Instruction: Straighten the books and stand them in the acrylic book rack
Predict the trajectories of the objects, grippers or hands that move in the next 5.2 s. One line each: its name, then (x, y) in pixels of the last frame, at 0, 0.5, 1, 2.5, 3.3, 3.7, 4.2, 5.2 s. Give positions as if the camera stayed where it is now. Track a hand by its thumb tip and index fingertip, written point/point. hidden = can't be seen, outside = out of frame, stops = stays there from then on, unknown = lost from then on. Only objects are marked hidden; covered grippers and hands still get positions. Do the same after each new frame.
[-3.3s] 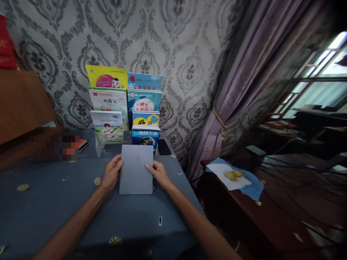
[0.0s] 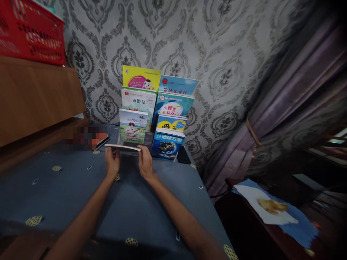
gray book: (124, 149) (122, 146) (119, 139) (131, 123) (136, 122) (137, 122) (138, 126) (134, 127)
left hand: (118, 150)/(118, 148) (118, 142)/(117, 138) (117, 138)/(116, 136) (120, 125)/(121, 123) (123, 125)/(124, 122) (124, 124)/(125, 122) (124, 126)/(126, 125) (123, 129)/(123, 120)
right hand: (141, 151)/(136, 147) (139, 152)/(133, 145) (135, 147)/(129, 141) (146, 127)/(142, 124) (146, 127)/(144, 123) (146, 129)/(150, 116) (145, 132)/(149, 120) (143, 135)/(149, 121)

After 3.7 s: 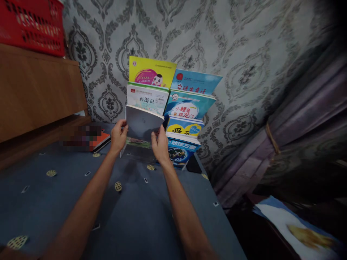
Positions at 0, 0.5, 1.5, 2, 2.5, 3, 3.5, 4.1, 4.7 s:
gray book: (143, 124) (143, 128) (139, 129) stops
left hand: (128, 126)/(129, 124) (127, 128)/(130, 127) (126, 131)/(126, 121) (125, 131)/(126, 123) (125, 131)/(127, 126) (126, 128)/(124, 112) (124, 125)/(126, 109) (120, 131)/(121, 120) (122, 132)/(126, 126)
right hand: (153, 132)/(158, 118) (152, 135)/(156, 121) (149, 139)/(156, 123) (147, 141)/(154, 127) (148, 139)/(153, 127) stops

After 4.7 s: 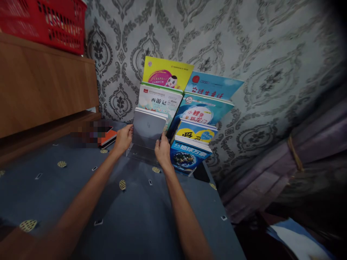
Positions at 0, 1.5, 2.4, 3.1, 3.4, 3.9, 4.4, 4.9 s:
red and black folk culture book: (93, 131) (93, 134) (88, 135) (99, 160) (102, 164) (125, 182) (158, 204) (170, 209)
left hand: (130, 131)/(135, 126) (104, 140)/(103, 134) (93, 144)/(99, 137) (116, 155)/(116, 151) (106, 149)/(101, 143) (115, 167)/(112, 164) (133, 178)/(138, 178) (140, 185)/(146, 182)
right hand: (157, 140)/(160, 129) (131, 185)/(128, 171) (128, 185)/(126, 178) (128, 185)/(126, 177) (128, 185)/(126, 177) (134, 179)/(129, 172) (130, 195)/(127, 194) (145, 190)/(148, 179)

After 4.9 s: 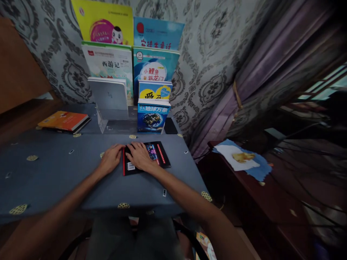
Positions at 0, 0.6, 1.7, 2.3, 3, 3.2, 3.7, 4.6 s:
red and black folk culture book: (145, 157) (158, 161) stops
left hand: (120, 151)/(126, 148) (134, 148)/(141, 147) (134, 151)/(142, 149) (132, 147)/(138, 141) (131, 147)/(137, 141) (131, 147)/(137, 142) (142, 166)/(141, 151) (143, 167)/(141, 151)
right hand: (126, 153)/(127, 145) (140, 153)/(142, 145) (155, 155)/(154, 148) (157, 156)/(155, 149) (141, 171)/(135, 166) (141, 179)/(134, 173) (146, 183)/(141, 170) (168, 165)/(168, 152)

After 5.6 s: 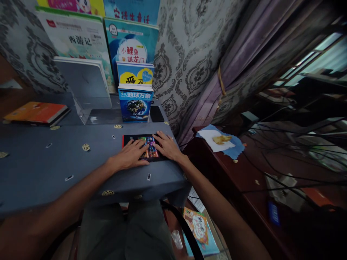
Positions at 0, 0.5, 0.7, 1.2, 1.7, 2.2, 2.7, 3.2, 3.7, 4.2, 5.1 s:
red and black folk culture book: (144, 147) (143, 151) (144, 157) (153, 156) (137, 139) (145, 148) stops
left hand: (149, 163)/(150, 147) (143, 164)/(150, 157) (142, 171)/(150, 165) (130, 159)/(134, 163) (119, 131)/(123, 136) (127, 140)/(126, 144) (130, 137)/(132, 135) (130, 138)/(132, 133) (130, 138)/(132, 133) (133, 137)/(137, 135) (155, 152)/(162, 150)
right hand: (153, 144)/(152, 136) (152, 148)/(154, 139) (154, 154)/(157, 146) (179, 154)/(164, 160) (150, 148)/(152, 151) (155, 150)/(159, 147) (155, 142)/(151, 140) (131, 142)/(129, 134) (147, 135)/(144, 130) (152, 126)/(148, 125) (153, 124)/(149, 125)

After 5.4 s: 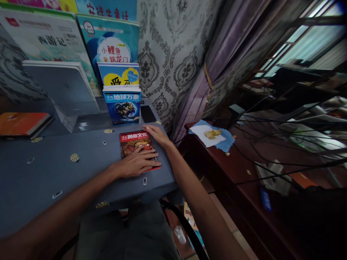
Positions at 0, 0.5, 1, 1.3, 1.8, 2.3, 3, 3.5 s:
left hand: (151, 167)/(161, 165) (123, 141)/(128, 138) (115, 140)/(123, 137) (115, 140)/(124, 137) (114, 140)/(123, 137) (116, 141)/(124, 137) (118, 141)/(125, 137) (124, 139)/(120, 130)
right hand: (144, 126)/(140, 126) (143, 128)/(139, 128) (126, 149)/(120, 146) (127, 162)/(120, 158) (120, 191)/(117, 170) (144, 177)/(143, 159) (136, 135)/(138, 129) (138, 135)/(139, 129)

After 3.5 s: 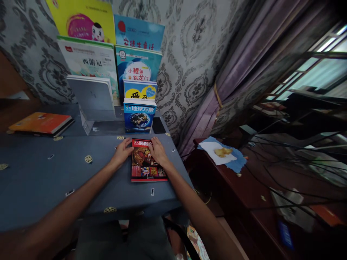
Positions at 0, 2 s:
red and black folk culture book: (147, 160) (105, 138)
right hand: (148, 144)/(149, 138) (120, 146)/(119, 150)

